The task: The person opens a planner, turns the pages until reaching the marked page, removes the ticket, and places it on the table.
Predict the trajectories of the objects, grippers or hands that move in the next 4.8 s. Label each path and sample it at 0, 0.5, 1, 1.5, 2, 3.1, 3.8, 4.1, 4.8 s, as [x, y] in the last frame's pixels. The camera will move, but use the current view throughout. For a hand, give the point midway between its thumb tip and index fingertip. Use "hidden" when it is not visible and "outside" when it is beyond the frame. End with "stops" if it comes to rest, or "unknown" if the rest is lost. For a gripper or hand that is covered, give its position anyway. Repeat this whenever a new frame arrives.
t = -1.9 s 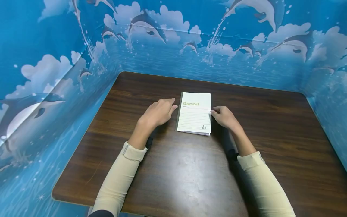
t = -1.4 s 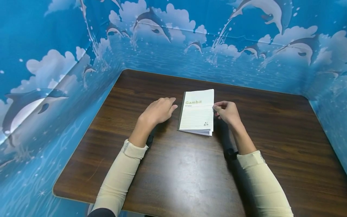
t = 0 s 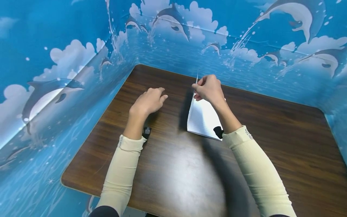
white lined Gambit notebook: [204, 116] [195, 109] [194, 107] [192, 108] [195, 108] [196, 113] stops
left hand: [162, 93] [148, 92] [145, 109] [149, 114] [156, 114] [157, 116] stops
right hand: [191, 87] [169, 88] [158, 94] [156, 100] [166, 100] [219, 106] [219, 103] [219, 102] [215, 103]

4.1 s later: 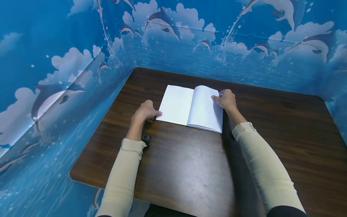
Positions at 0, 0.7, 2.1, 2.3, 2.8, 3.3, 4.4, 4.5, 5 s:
right hand: [212, 96] [209, 97] [203, 78] [199, 76] [186, 76] [170, 80] [164, 96] [167, 96] [189, 98]

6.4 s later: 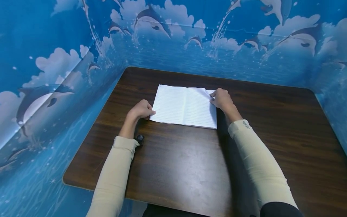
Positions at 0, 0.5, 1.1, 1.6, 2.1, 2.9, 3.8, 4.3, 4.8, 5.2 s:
left hand: [148, 115] [149, 115] [149, 115] [149, 116] [149, 116] [148, 114] [148, 114] [147, 113] [146, 112] [141, 111]
right hand: [207, 98] [206, 97] [210, 93] [209, 93] [211, 89] [209, 85] [187, 72] [172, 72] [160, 80] [157, 88]

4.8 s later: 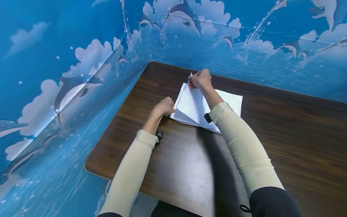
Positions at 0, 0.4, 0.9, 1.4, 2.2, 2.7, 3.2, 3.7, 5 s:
right hand: [185, 78] [180, 86] [181, 90] [187, 94] [222, 101] [230, 103] [228, 102] [229, 101] [238, 99]

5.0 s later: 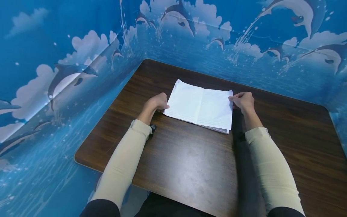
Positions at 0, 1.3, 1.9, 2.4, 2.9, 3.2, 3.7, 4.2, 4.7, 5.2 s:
right hand: [227, 98] [221, 80] [207, 73] [187, 73] [175, 82] [171, 87] [170, 88] [175, 92] [202, 98] [223, 103]

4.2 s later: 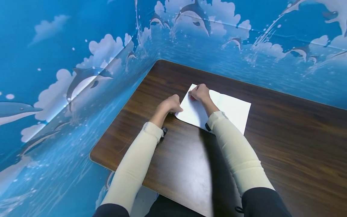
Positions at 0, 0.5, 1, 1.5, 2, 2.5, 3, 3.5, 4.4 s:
right hand: [188, 94] [216, 100] [239, 106] [243, 106] [242, 107] [242, 105] [247, 102] [249, 99] [234, 80]

